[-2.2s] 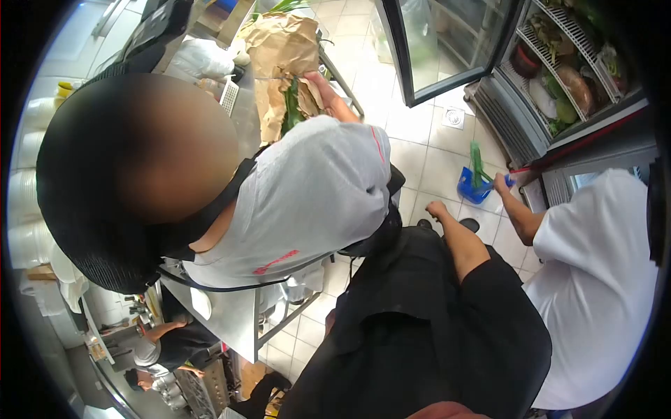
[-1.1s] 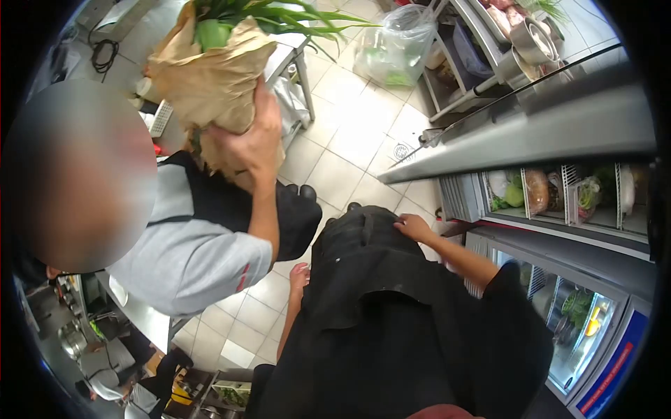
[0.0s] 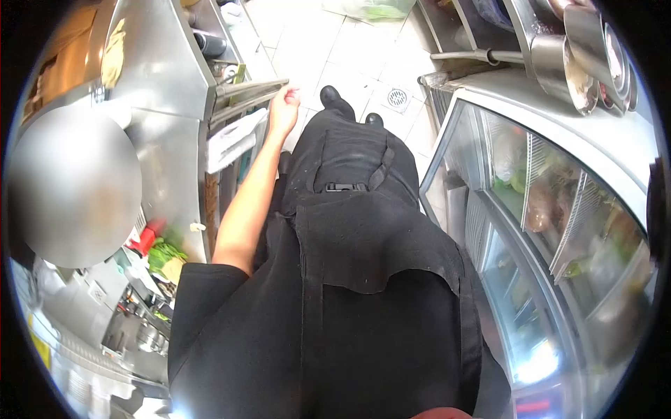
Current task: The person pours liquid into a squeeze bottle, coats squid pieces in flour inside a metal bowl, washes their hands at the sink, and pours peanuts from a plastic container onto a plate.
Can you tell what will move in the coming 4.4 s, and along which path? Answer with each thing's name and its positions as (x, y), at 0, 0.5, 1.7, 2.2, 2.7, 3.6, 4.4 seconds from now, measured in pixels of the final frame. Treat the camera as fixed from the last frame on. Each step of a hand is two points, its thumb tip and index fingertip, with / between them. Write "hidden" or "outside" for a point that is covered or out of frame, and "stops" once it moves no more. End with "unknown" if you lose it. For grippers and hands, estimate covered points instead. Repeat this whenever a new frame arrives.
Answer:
clear plastic container of peanuts: hidden hidden hidden outside (280, 133) (255, 287) (262, 328)
clear round plastic lid: hidden hidden hidden outside (286, 127) (261, 273) (265, 320)
left hand: (294, 97)/(296, 89) (250, 42)/(250, 30) (286, 87)/(286, 89) (301, 72)/(296, 73) (276, 152)/(272, 145) (253, 276)/(252, 274) (257, 324)/(255, 319)
right hand: (436, 227)/(436, 225) (394, 110)/(394, 109) (177, 22)/(178, 22) outside (256, 117)/(250, 121) (249, 310)/(245, 311) (247, 332)/(245, 329)

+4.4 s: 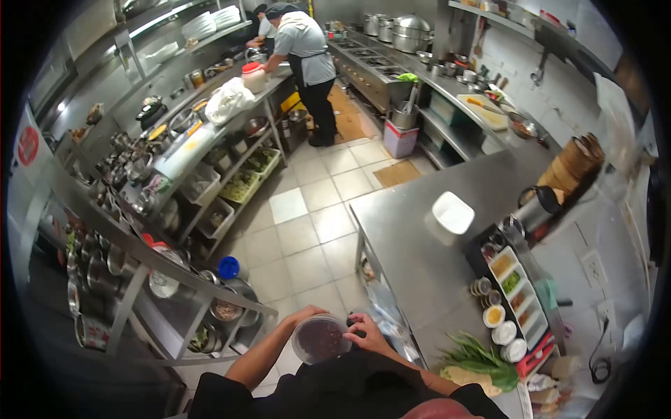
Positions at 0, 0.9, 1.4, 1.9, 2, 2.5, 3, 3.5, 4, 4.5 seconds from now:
clear plastic container of peanuts: (321, 341) (353, 184) (423, 178) (444, 185) (446, 186) (449, 187) (453, 188) (455, 188) (455, 188) (451, 183)
clear round plastic lid: (321, 338) (410, 231) (415, 260) stops
left hand: (326, 317)/(332, 316) (330, 174)/(342, 177) (416, 169)/(415, 163) (442, 178)/(436, 161) (444, 179)/(439, 160) (446, 179)/(450, 158) (446, 178)/(455, 159) (449, 177)/(460, 160) (447, 176)/(457, 159) (443, 171)/(448, 161)
right hand: (345, 335)/(351, 332) (408, 238)/(411, 233) (406, 260)/(415, 256) (429, 277)/(437, 273) (432, 277)/(440, 273) (438, 272)/(446, 267) (438, 273)/(447, 268) (439, 274)/(447, 268) (435, 270)/(444, 266) (435, 271)/(437, 270)

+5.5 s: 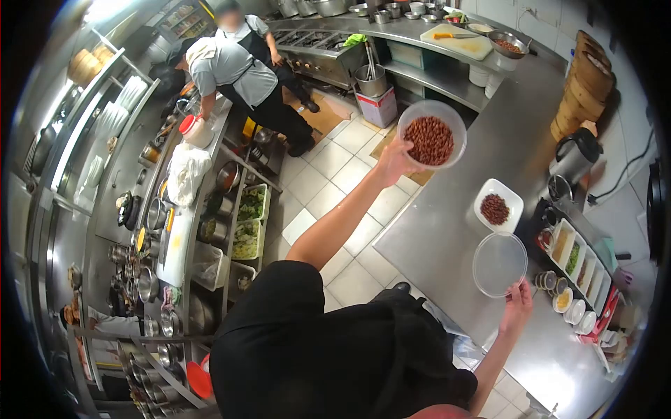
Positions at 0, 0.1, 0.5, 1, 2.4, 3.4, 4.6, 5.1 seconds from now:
clear plastic container of peanuts: (431, 136) (450, 176) (513, 341) (537, 387) hidden hidden hidden hidden
clear round plastic lid: (499, 265) (513, 268) (519, 342) (536, 385) hidden hidden hidden hidden
left hand: (412, 144)/(415, 124) (430, 178)/(434, 164) (498, 327)/(503, 324) (537, 377)/(538, 368) unknown
right hand: (514, 285)/(520, 275) (520, 295)/(527, 286) (502, 370)/(505, 366) (540, 401)/(548, 392) unknown

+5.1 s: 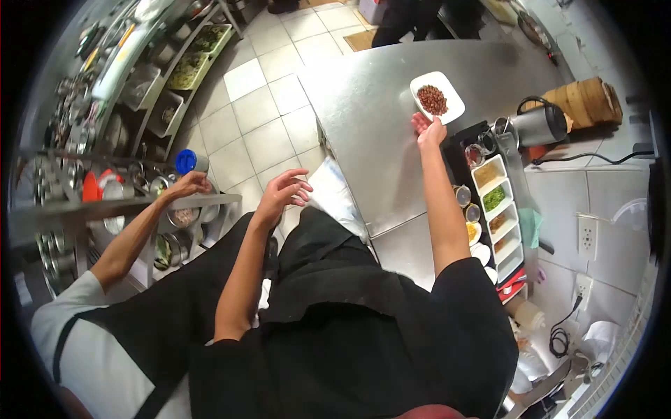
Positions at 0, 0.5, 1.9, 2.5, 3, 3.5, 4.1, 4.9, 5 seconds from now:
white square plate: (436, 97) (284, 40) (210, 34) (74, 48) hidden hidden hidden hidden hidden
left hand: (302, 183)/(309, 172) (268, 64)/(268, 59) (209, 73)/(215, 60) (65, 69)/(70, 63) unknown
right hand: (435, 112)/(429, 112) (329, 69)/(325, 68) unknown

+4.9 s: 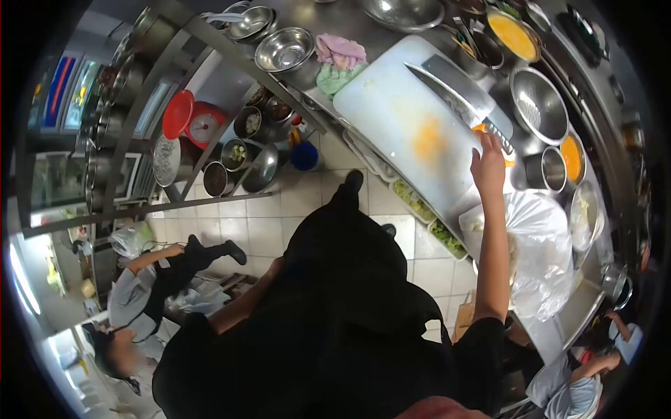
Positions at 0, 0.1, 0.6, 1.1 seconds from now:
chef's knife with yellow handle: (459, 107) (458, 106) (426, 105) (369, 109)
left hand: (293, 263)/(295, 263) (291, 260)/(296, 259) (314, 81)/(313, 60) (325, 86)/(320, 73)
right hand: (477, 152)/(479, 135) (484, 143)/(481, 121) (436, 129)/(440, 121) (377, 126)/(385, 114)

